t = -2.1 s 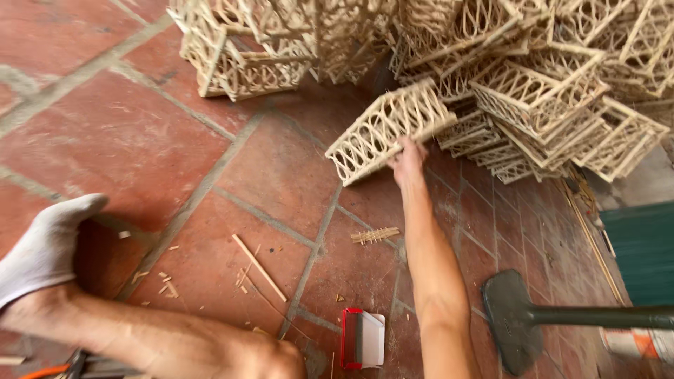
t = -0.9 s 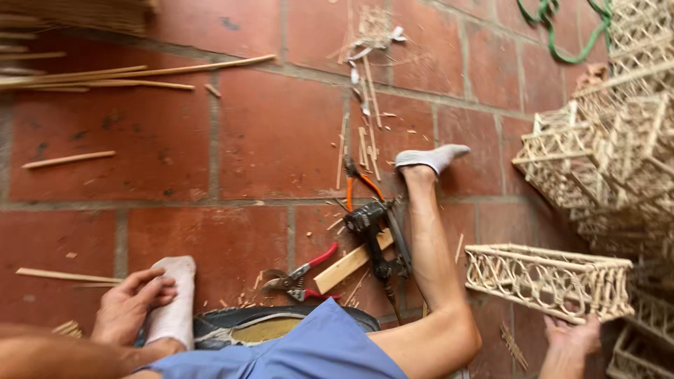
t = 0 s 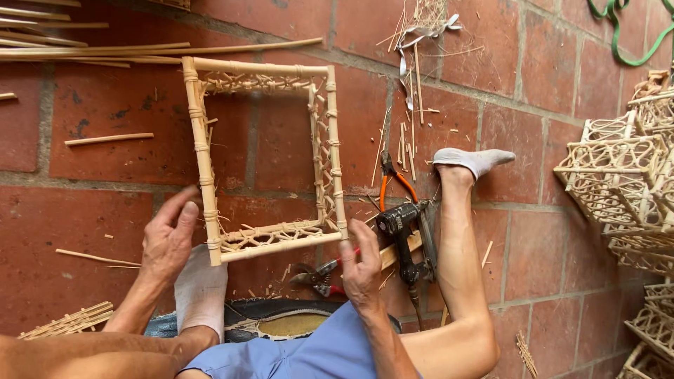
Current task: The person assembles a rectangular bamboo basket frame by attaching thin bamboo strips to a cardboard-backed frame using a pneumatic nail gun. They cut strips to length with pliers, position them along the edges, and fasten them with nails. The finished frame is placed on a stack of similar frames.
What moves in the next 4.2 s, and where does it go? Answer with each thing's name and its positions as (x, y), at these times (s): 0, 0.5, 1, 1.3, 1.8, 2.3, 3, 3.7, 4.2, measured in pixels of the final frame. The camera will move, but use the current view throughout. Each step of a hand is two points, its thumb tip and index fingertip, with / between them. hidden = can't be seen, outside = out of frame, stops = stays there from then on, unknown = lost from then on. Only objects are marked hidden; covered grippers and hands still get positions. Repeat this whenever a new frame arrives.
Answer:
rectangular woven bamboo basket frame: (269, 160) (290, 123) (309, 119) (345, 146) (347, 142) (345, 146) (338, 147) (327, 175) (327, 175)
small bunch of thin bamboo strips: hidden hidden hidden hidden hidden hidden hidden (220, 259) (244, 263)
left hand: (202, 209)/(196, 191) (207, 177)/(197, 150) outside outside outside outside outside (297, 269)/(299, 256) (282, 275)/(289, 256)
right hand: (343, 244)/(350, 223) (357, 223)/(357, 212) (355, 186)/(359, 177) (387, 205)/(384, 198) (392, 201)/(392, 198) (391, 203)/(390, 200) (386, 208)/(385, 200) (348, 268)/(348, 219) (349, 265)/(333, 260)

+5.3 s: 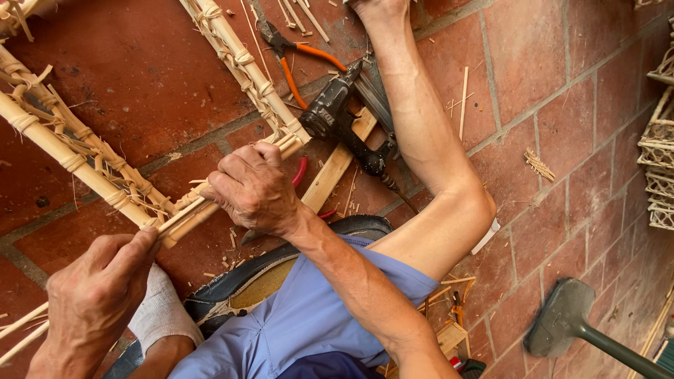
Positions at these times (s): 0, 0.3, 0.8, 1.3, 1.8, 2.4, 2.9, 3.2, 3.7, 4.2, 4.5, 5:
red-handled pruning shears: (284, 211) (284, 211) (284, 211) (284, 211) (284, 211) (272, 215) (236, 236) (248, 253) (331, 191) (355, 162) (342, 145) (331, 146)
small bunch of thin bamboo strips: (137, 253) (142, 245) (126, 241) (115, 254) (118, 251) (82, 235) (93, 241) (139, 246) (48, 249) (146, 243) (154, 241) (161, 237)
left hand: (159, 247)/(152, 232) (168, 242)/(157, 227) (172, 227)/(160, 213) (172, 221)/(159, 218) (172, 219)/(158, 223) (122, 211)/(109, 212) (168, 205)/(151, 208) (208, 226)/(189, 227) (269, 211)/(248, 203) (173, 251)/(183, 219) (163, 250)/(154, 235) (163, 250)/(152, 234)
right hand: (197, 193)/(214, 182) (213, 198)/(210, 176) (226, 173)/(212, 161) (236, 174)/(222, 168) (274, 225)/(263, 198) (302, 209)/(271, 190) (241, 267)/(234, 212) (250, 278)/(246, 223) (298, 203)/(303, 189) (318, 175)/(321, 164) (308, 150)/(318, 135) (297, 151)/(308, 139)

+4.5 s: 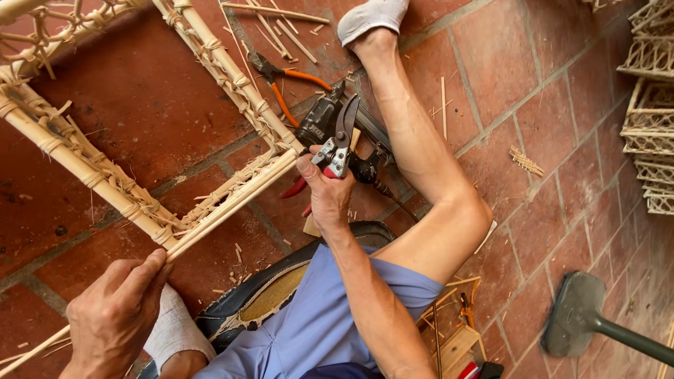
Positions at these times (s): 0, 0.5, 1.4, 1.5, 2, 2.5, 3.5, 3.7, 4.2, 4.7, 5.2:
red-handled pruning shears: (333, 156) (325, 157) (314, 140) (315, 140) (315, 141) (246, 235) (227, 224) (247, 221) (336, 162) (325, 153) (316, 143)
small bunch of thin bamboo strips: (163, 258) (169, 256) (154, 251) (149, 253) (146, 256) (145, 226) (82, 299) (110, 322) (185, 260) (188, 243) (182, 229)
left hand: (172, 268)/(162, 254) (171, 270)/(160, 255) (177, 245)/(167, 243) (178, 238)/(165, 237) (184, 235)/(170, 240) (190, 203)/(175, 211) (211, 272)/(196, 269) (153, 320)/(142, 301) (177, 279)/(174, 260) (186, 262)/(180, 249) (179, 242)/(171, 238)
right hand: (301, 162)/(310, 149) (291, 165)/(301, 155) (294, 146)/(303, 144) (291, 143)/(298, 140) (296, 139)/(311, 142) (238, 252)/(248, 205) (220, 255)/(220, 234) (233, 246)/(232, 229) (302, 169)/(303, 157) (291, 159)/(300, 146) (289, 142)/(295, 137)

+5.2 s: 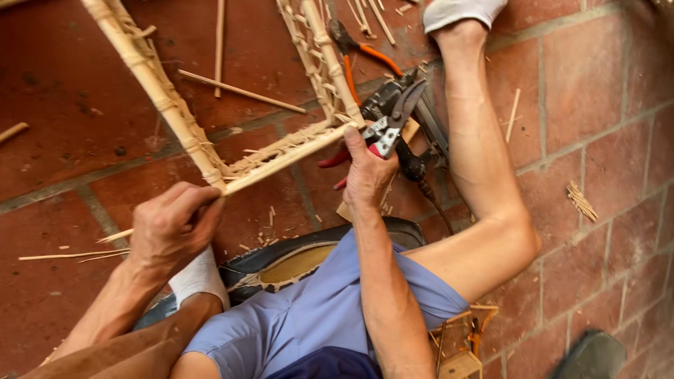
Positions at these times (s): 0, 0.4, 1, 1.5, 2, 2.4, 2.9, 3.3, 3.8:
red-handled pruning shears: (383, 134) (382, 133) (286, 198) (333, 162) (337, 159) (313, 177) (285, 194) (311, 195) (372, 168)
small bunch of thin bamboo strips: (226, 189) (225, 186) (258, 157) (34, 288) hidden hidden hidden hidden hidden
small bunch of thin bamboo strips: hidden hidden hidden hidden hidden outside (96, 263) (110, 260) (184, 214)
left hand: (220, 201)/(214, 195) (224, 196)/(214, 194) (251, 169)/(237, 174) (147, 283)/(116, 291) outside outside (243, 240)/(252, 211) (264, 229)/(254, 240) (194, 228)/(199, 203)
right hand: (351, 127)/(356, 122) (349, 125)/(356, 119) (273, 209)/(280, 177) (308, 153)/(318, 145) (326, 154)/(335, 140) (288, 189)/(294, 169) (260, 216)/(259, 190) (276, 219)/(283, 190) (340, 168)/(346, 150)

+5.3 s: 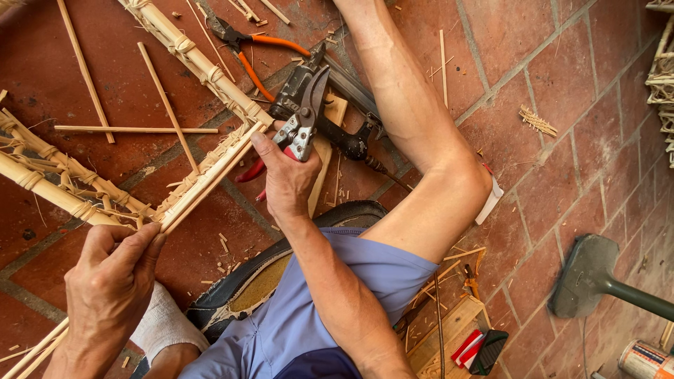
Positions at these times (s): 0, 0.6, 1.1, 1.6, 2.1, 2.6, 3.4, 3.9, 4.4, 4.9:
red-handled pruning shears: (295, 135) (297, 112) (296, 107) (281, 141) (200, 239) (203, 195) (298, 125) (299, 115) (289, 110) (287, 138)
small bunch of thin bamboo strips: (142, 247) (110, 267) (108, 263) (80, 262) (76, 258) (26, 326) (137, 250) (135, 247) (114, 250) (84, 254)
left hand: (165, 241)/(155, 228) (138, 246)/(123, 233) (150, 230)/(136, 231) (122, 224)/(108, 231) (123, 222)/(110, 234) (166, 243)/(148, 232) (146, 259)/(137, 247) (148, 252)/(140, 237) (147, 227)/(132, 232) (126, 224)/(109, 231)
right hand: (259, 141)/(280, 130) (261, 116)/(273, 107) (258, 113)/(270, 107) (251, 161)/(258, 149) (203, 263)/(193, 217) (177, 231)/(184, 203) (261, 130)/(269, 116) (261, 121)/(286, 133) (248, 111)/(266, 109) (254, 148)/(255, 138)

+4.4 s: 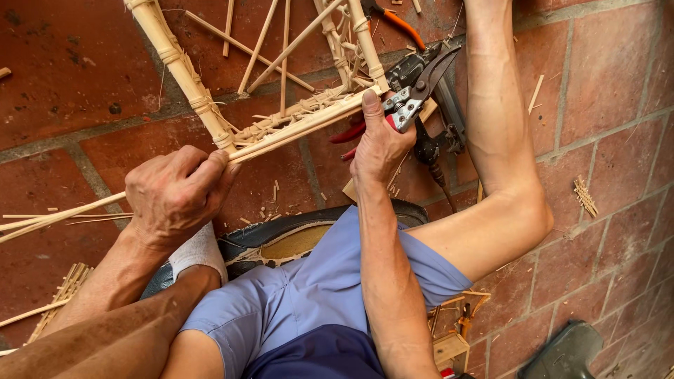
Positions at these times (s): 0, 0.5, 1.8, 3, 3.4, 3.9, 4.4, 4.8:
red-handled pruning shears: (403, 106) (391, 131) (302, 158) (428, 117) (394, 116) (393, 111) (399, 102) (399, 101)
small bunch of thin bamboo strips: (200, 172) (180, 166) (120, 204) (232, 161) (246, 165) (248, 164) (252, 153) (249, 150)
left hand: (235, 163)/(222, 162) (224, 152)/(208, 153) (254, 198)/(249, 175) (228, 173)/(226, 151) (236, 182)/(235, 158) (244, 179)/(244, 155) (240, 166)/(229, 158) (241, 163)/(228, 165)
right hand: (371, 92)/(377, 96) (359, 128)/(359, 120) (266, 176)/(276, 157) (394, 103)/(412, 90) (359, 109)/(371, 108) (356, 102)/(370, 108) (363, 92)/(375, 86) (362, 94)/(374, 90)

